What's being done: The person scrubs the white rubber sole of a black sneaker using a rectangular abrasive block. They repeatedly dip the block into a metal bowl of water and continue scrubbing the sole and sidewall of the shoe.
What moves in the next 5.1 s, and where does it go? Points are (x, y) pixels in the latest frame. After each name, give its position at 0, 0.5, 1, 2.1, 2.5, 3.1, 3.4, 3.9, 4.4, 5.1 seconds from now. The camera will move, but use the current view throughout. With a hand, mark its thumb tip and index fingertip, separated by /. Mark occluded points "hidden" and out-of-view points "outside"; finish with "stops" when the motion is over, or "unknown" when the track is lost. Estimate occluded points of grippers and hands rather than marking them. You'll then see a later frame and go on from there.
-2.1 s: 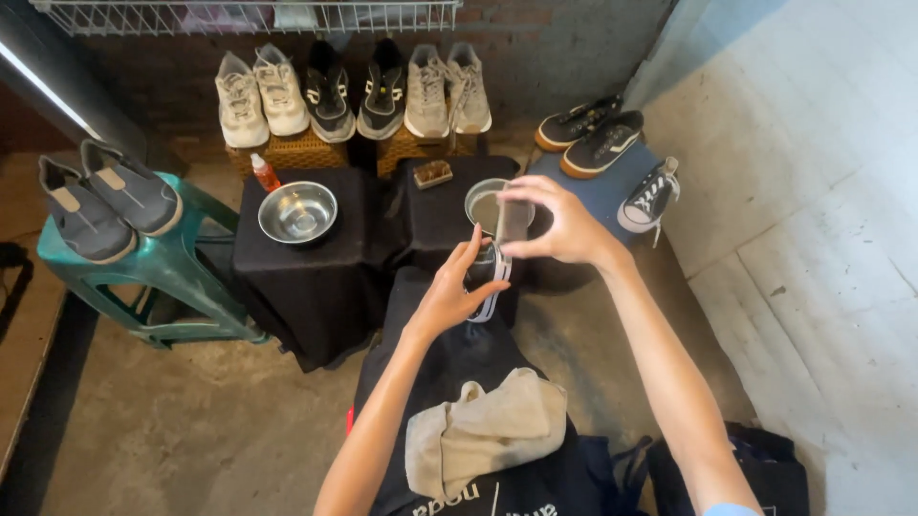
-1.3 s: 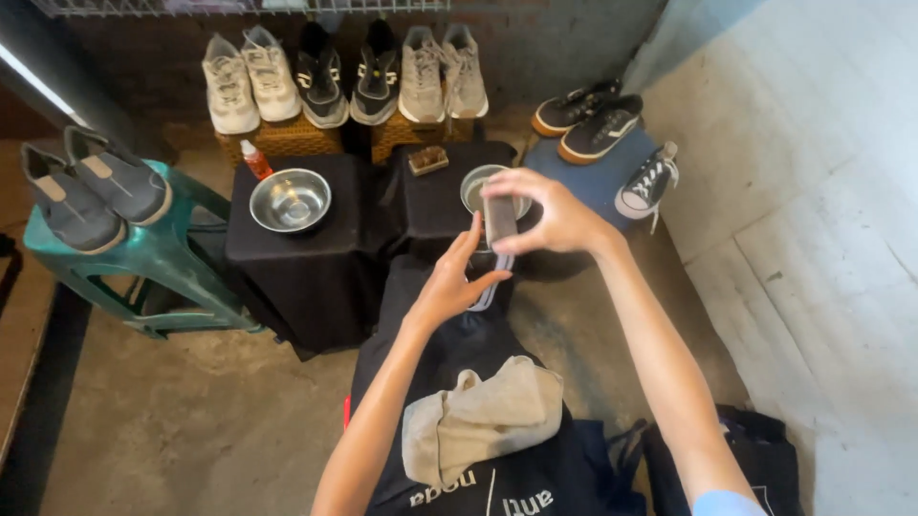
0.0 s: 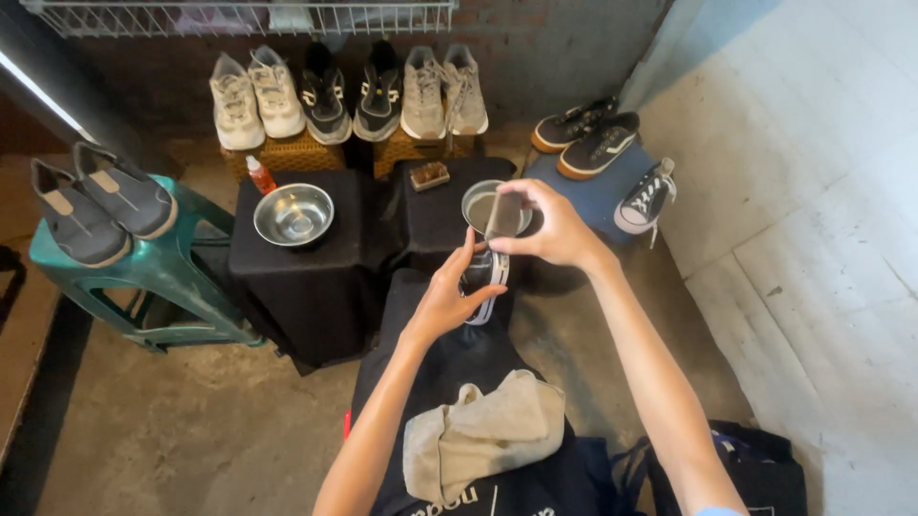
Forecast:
rectangular wooden scrubbing block: (503, 216) (495, 216) (497, 224) (499, 227) (504, 211) (503, 211) (503, 213) (503, 247) (508, 258) (516, 235)
right hand: (493, 251)/(498, 189) (483, 258)/(494, 186) (490, 264)/(494, 195) (495, 271)/(497, 195) (494, 246)/(505, 183) (491, 244)/(504, 182) (490, 251)/(502, 187) (498, 300)/(505, 221) (497, 300)/(507, 234) (506, 280)/(511, 207)

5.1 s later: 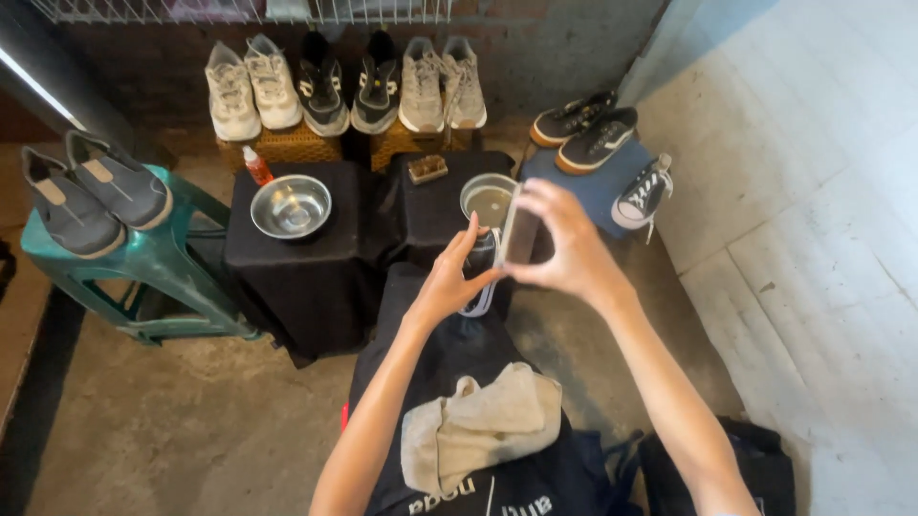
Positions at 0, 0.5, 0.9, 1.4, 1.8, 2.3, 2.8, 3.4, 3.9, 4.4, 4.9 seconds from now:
rectangular wooden scrubbing block: (519, 231) (522, 215) (502, 229) (496, 227) (505, 205) (506, 203) (504, 205) (495, 215) (527, 197) (519, 204) (509, 242)
right hand: (508, 276)/(515, 204) (515, 261)/(519, 184) (502, 270)/(490, 203) (497, 268)/(483, 204) (496, 241)/(498, 185) (494, 238)/(498, 184) (495, 237)/(499, 186) (486, 249)/(487, 194) (510, 236)/(529, 174) (504, 240)/(529, 171) (486, 282)/(517, 210)

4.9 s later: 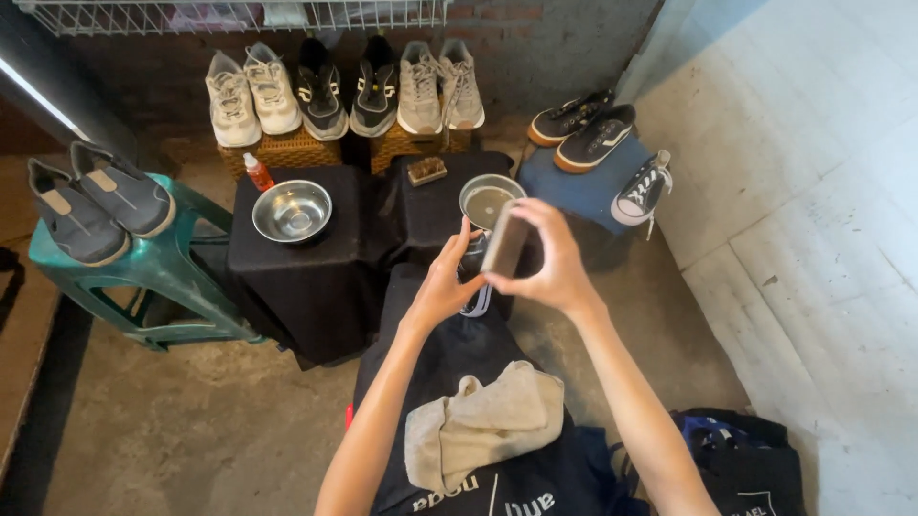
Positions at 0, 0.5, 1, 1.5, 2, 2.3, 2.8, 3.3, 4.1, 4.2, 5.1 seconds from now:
rectangular wooden scrubbing block: (505, 242) (542, 244) (529, 262) (548, 258) (510, 266) (512, 262) (504, 270) (514, 246) (522, 252) (504, 277) (507, 221)
left hand: (491, 278)/(465, 216) (497, 282)/(463, 221) (494, 283)/(466, 221) (497, 285)/(462, 225) (484, 285)/(460, 224) (484, 287)/(465, 227) (487, 288)/(466, 228) (493, 288)/(474, 226) (494, 287)/(476, 226) (488, 290)/(477, 226) (505, 294)/(479, 231)
right hand: (483, 283)/(512, 211) (509, 262)/(573, 222) (495, 276)/(564, 243) (514, 274)/(587, 238) (480, 297)/(533, 238) (483, 295)/(532, 232) (482, 310)/(511, 244) (494, 288)/(514, 223) (499, 293)/(530, 223) (490, 317)/(503, 247) (498, 255)/(501, 197)

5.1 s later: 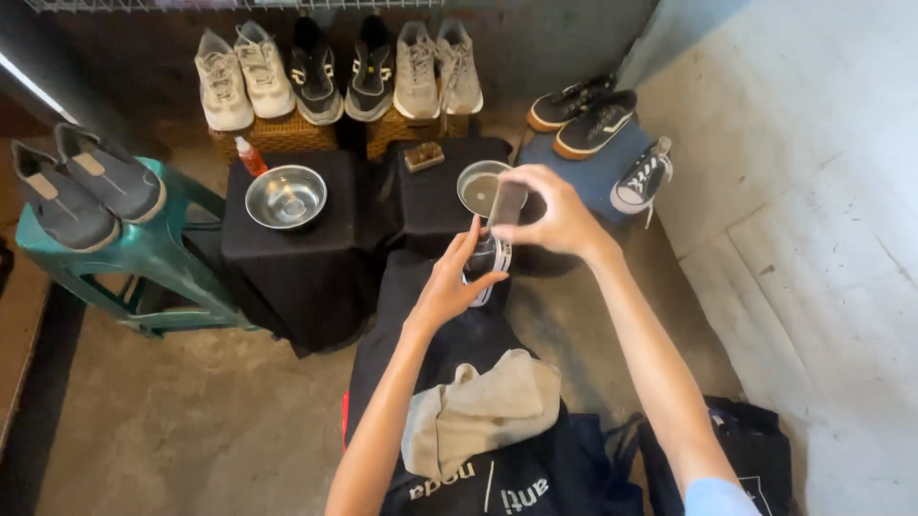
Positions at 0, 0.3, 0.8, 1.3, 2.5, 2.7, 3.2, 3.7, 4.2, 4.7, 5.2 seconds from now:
rectangular wooden scrubbing block: (506, 205) (503, 204) (494, 209) (492, 216) (506, 248) (530, 222) (522, 233) (505, 225) (519, 200) (465, 206) (431, 203)
black sneaker with white sole: (486, 267) (486, 267) (486, 265) (486, 267) (469, 256) (467, 261) (474, 263) (479, 277) (482, 272) (472, 275) (463, 264)
left hand: (504, 279)/(478, 216) (505, 279)/(477, 217) (506, 278)/(477, 222) (503, 280)/(473, 217) (480, 267)/(459, 204) (486, 267)/(453, 209) (492, 280)/(463, 217) (501, 291)/(475, 227) (501, 296)/(476, 233) (494, 304)/(472, 236) (486, 291)/(462, 226)
right hand: (497, 240)/(501, 181) (493, 235)/(495, 183) (482, 234)/(482, 190) (482, 243)/(478, 193) (479, 287)/(519, 218) (501, 247)/(545, 195) (493, 270)/(544, 192) (487, 270)/(508, 185) (506, 239)/(512, 172) (448, 234)/(463, 183) (428, 231)/(426, 186)

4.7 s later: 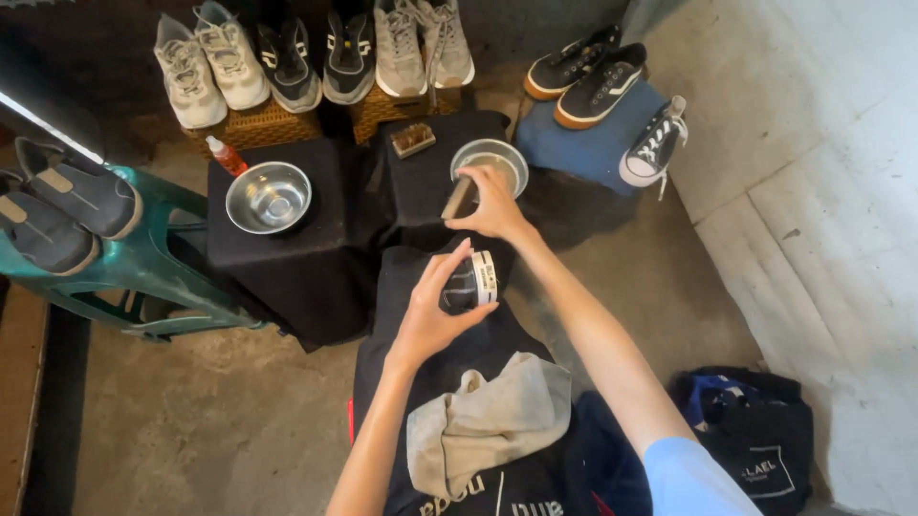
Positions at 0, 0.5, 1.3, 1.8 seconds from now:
rectangular wooden scrubbing block: (459, 199) (424, 195) (434, 192) (434, 192)
black sneaker with white sole: (469, 282) (458, 272) (463, 258) (466, 271)
beige cloth: (486, 421) (486, 421) (486, 421) (508, 398)
left hand: (496, 312)/(467, 240) (486, 299)/(455, 230) (484, 267)/(457, 208) (488, 281)/(448, 213)
right hand: (444, 228)/(456, 169) (423, 222)/(418, 173) (477, 364)/(453, 344) (540, 375)/(523, 332)

